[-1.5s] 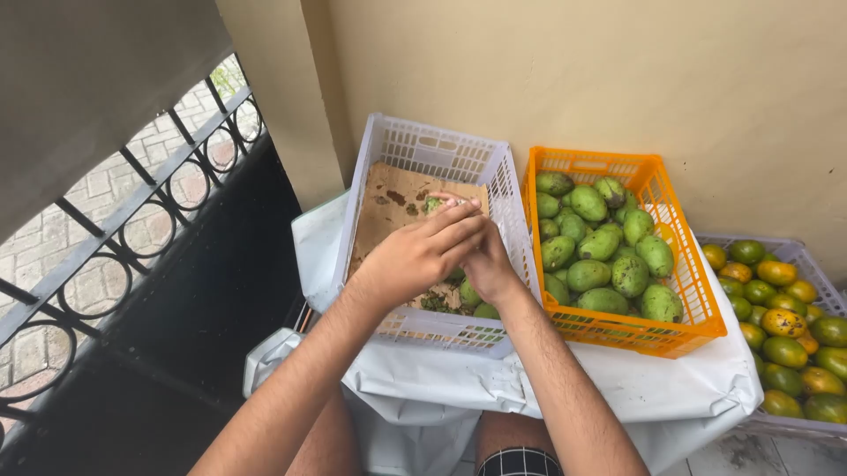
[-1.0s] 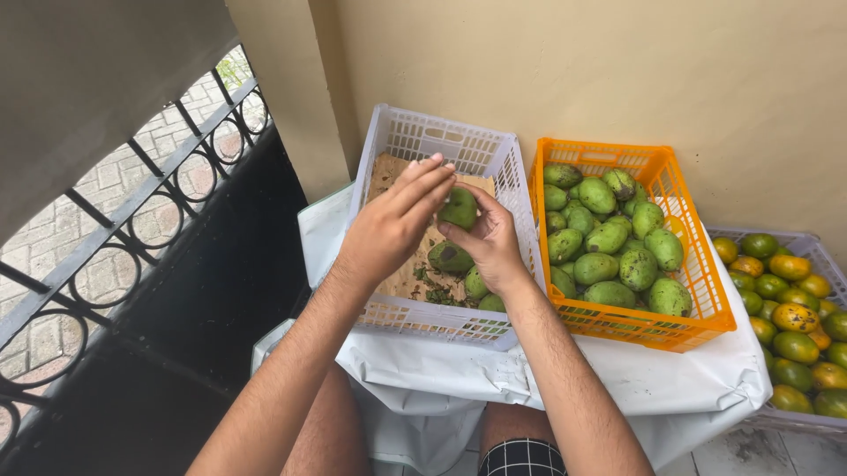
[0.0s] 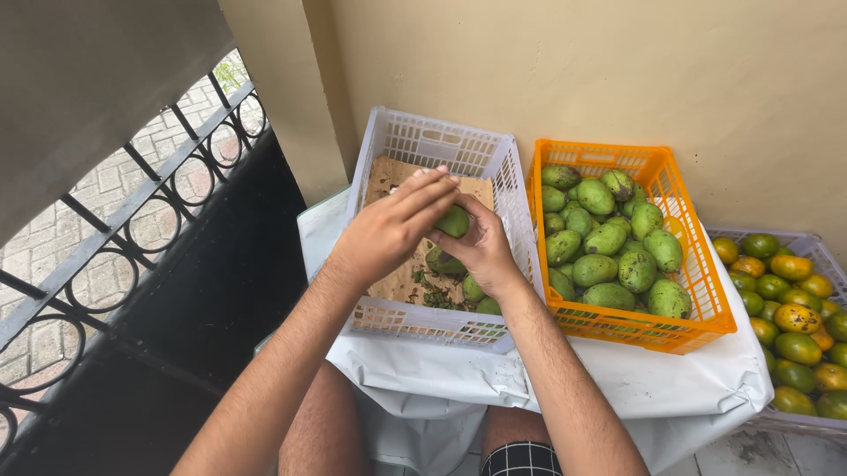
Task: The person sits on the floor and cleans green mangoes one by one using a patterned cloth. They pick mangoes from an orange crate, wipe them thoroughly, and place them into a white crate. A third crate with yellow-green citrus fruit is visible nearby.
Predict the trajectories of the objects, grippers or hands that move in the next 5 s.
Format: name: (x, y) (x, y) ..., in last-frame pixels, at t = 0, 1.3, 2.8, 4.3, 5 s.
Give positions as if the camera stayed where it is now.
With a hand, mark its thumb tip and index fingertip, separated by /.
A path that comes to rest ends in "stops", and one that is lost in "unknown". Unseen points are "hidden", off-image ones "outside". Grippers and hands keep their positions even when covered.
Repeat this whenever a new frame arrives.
green mango: (451, 219) (458, 199) (637, 154) (650, 182) (650, 182)
checkered cloth: (434, 171) (436, 229) (443, 252) (435, 262) (434, 264)
green mango: (594, 197) (594, 197) (594, 197) (602, 194) (597, 180)
left hand: (428, 216)/(458, 195) (431, 188)/(447, 168) (445, 262)/(437, 253) stops
right hand: (425, 235)/(435, 198) (484, 206)/(449, 180) (632, 165)/(654, 139) (620, 214)/(596, 182) (595, 204)/(598, 170)

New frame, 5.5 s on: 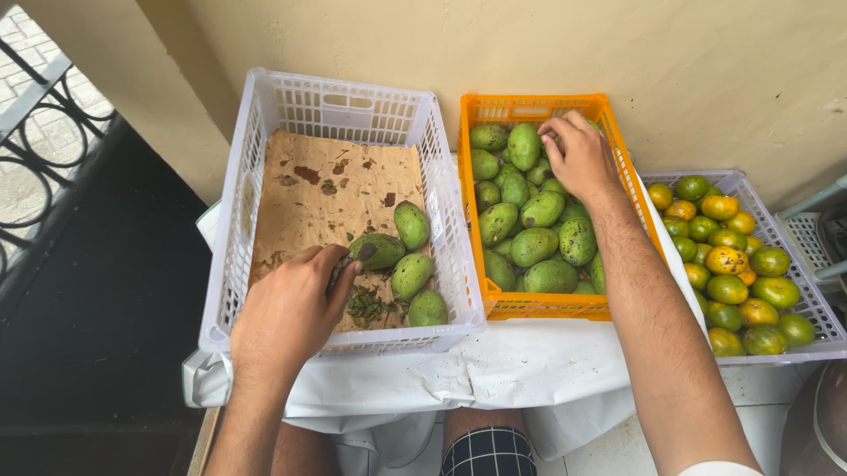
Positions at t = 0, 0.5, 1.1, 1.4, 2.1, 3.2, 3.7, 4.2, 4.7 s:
checkered cloth: (339, 270) (340, 264) (334, 267) (329, 262) (314, 250) (355, 235) (484, 322) (469, 299) (448, 284)
green mango with dark patch: (427, 311) (427, 311) (416, 297) (374, 239) (390, 232) (409, 229) (415, 220) (410, 216) (399, 212)
left hand: (352, 268)/(344, 261) (345, 273)/(336, 266) (338, 270)/(333, 260) (332, 265)/(326, 258) (318, 278)/(308, 228) (332, 257)/(354, 217) (453, 344)/(498, 327) (445, 322)/(488, 304) (411, 295)/(458, 289)
right hand: (544, 141)/(541, 135) (448, 241)/(433, 227) (429, 322)/(413, 277) (371, 256)/(384, 172) (375, 247)/(388, 205) (379, 262)/(407, 204) (384, 258)/(417, 204) (387, 262)/(408, 206) (361, 273)/(388, 206)

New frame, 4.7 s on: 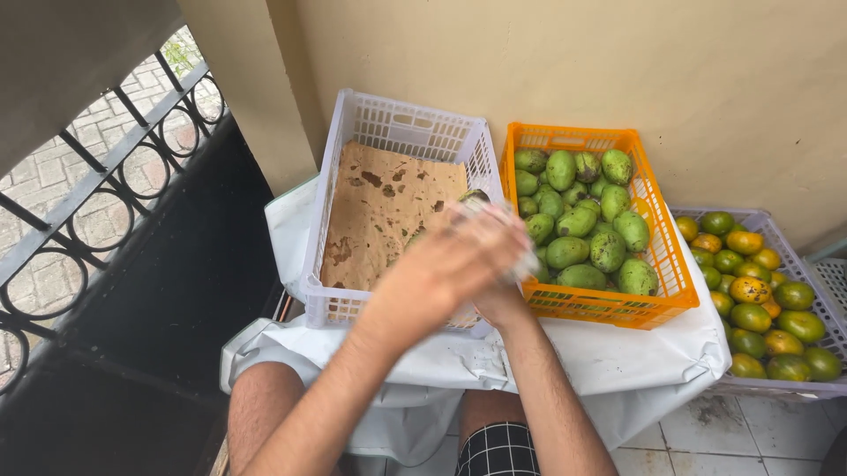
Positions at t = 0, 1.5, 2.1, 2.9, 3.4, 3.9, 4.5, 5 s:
checkered cloth: (516, 255) (397, 201) (412, 222) (437, 229) (452, 224) (490, 284) (456, 253) (431, 230)
green mango with dark patch: (474, 204) (448, 228) (449, 227) (459, 241) (462, 243) (450, 235) (429, 237) (449, 243)
left hand: (483, 265)/(527, 257) (392, 226)/(417, 182) (410, 223)/(432, 237) (419, 243)/(447, 212) (431, 247)/(451, 205) (470, 280)/(502, 267) (448, 281)/(479, 269) (408, 242)/(437, 217)
right hand: (440, 249)/(465, 199) (428, 255)/(448, 195) (423, 253)/(448, 198) (431, 252)/(454, 201) (435, 262)/(469, 214) (428, 259)/(448, 217) (426, 266)/(442, 222) (426, 265)/(444, 215)

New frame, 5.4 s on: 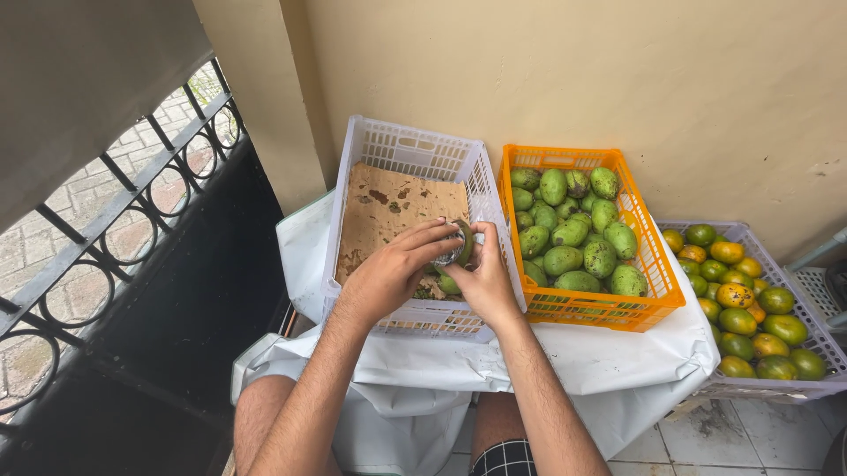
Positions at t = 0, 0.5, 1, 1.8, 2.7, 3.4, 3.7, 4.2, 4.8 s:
checkered cloth: (450, 247) (434, 237) (437, 238) (441, 245) stops
left hand: (426, 260)/(464, 242) (417, 246)/(447, 221) (422, 251)/(450, 213) (425, 259)/(454, 219) (424, 255)/(445, 212) (423, 257)/(444, 210) (424, 257)/(444, 209) (425, 257)/(446, 211) (417, 259)/(446, 215)
right hand: (438, 264)/(464, 233) (429, 273)/(445, 219) (453, 246)/(469, 216) (459, 240)/(468, 219) (451, 254)/(465, 219) (461, 247)/(464, 224) (444, 265)/(457, 222) (446, 250)/(453, 216) (451, 259)/(479, 226)

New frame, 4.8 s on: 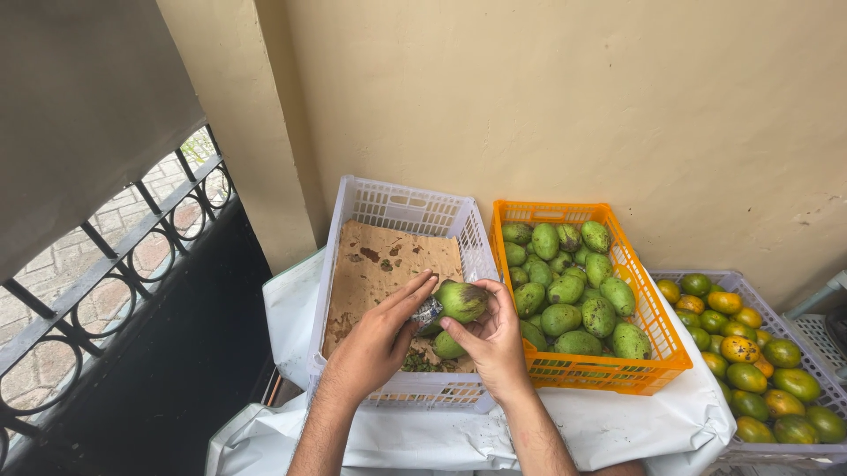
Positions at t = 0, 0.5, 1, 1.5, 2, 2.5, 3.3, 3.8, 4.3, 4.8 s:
checkered cloth: (427, 311) (425, 312) (425, 312) (429, 314) (430, 318) (429, 319) (419, 312) (465, 326) (453, 314) (442, 302)
left hand: (408, 325)/(437, 278) (415, 326)/(437, 275) (418, 324)/(439, 274) (416, 326)/(442, 281) (414, 325)/(442, 280) (414, 329)/(442, 283) (424, 319)/(421, 295) (448, 341)/(473, 312) (456, 334)/(487, 313) (422, 308)/(444, 281)
right hand: (443, 323)/(472, 287) (434, 322)/(453, 270) (434, 331)/(453, 283) (454, 309)/(447, 280) (446, 311)/(451, 281) (442, 320)/(451, 285) (439, 329)/(452, 278) (481, 295)/(451, 274) (475, 299)/(460, 271) (457, 317)/(473, 278)

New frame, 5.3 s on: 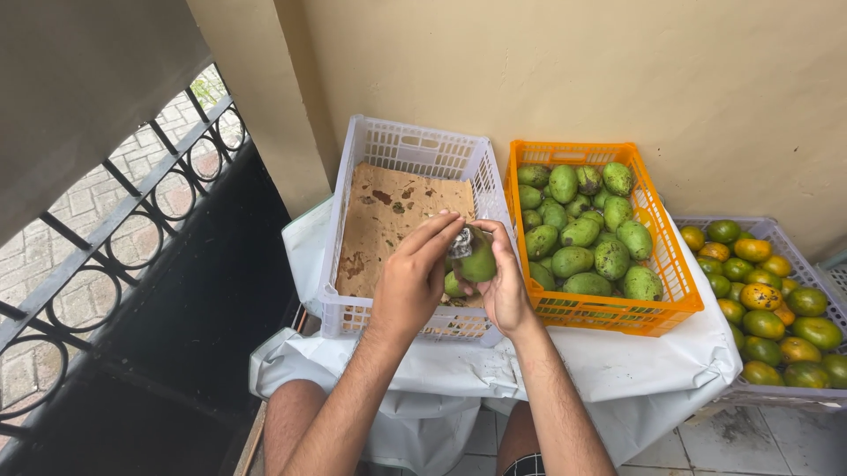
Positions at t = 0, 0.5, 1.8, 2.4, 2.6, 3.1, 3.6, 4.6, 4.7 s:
checkered cloth: (461, 243) (444, 233) (480, 242) (480, 236) (464, 222) (466, 251) (435, 230) (441, 242) (449, 249)
green mango with dark patch: (475, 257) (468, 246) (490, 243) (479, 260) (472, 251) (484, 245) (459, 249) (476, 242) (483, 233)
left hand: (443, 245)/(466, 220) (428, 237)/(444, 204) (458, 261)/(492, 237) (457, 243)/(484, 214) (447, 235)/(472, 205) (446, 259)/(472, 225) (422, 233)/(434, 203) (430, 244)/(439, 216) (437, 252)/(449, 222)
right hand: (500, 239)/(469, 225) (449, 262)/(476, 219) (466, 257)/(491, 212) (497, 240)/(483, 214) (479, 254)/(469, 226) (512, 235)/(483, 222) (443, 274)/(470, 235) (463, 255)/(489, 207) (478, 246)/(496, 209)

